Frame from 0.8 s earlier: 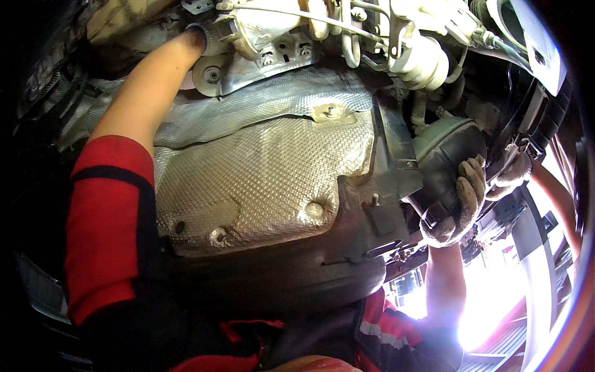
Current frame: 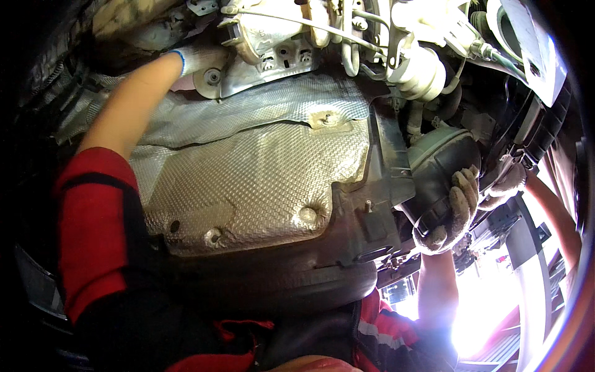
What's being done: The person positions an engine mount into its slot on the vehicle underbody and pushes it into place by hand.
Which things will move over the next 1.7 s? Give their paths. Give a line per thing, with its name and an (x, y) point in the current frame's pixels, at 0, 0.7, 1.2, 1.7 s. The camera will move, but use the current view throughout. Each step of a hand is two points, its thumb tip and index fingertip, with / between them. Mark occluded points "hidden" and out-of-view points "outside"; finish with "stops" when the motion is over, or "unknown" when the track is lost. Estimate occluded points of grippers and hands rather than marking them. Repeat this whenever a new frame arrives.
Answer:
round metal engine mount: (212, 77) (211, 79) (209, 80) (173, 83)
left hand: (228, 54)/(232, 45) (212, 63)/(216, 54) (209, 84)/(217, 59) (169, 88)/(192, 61)

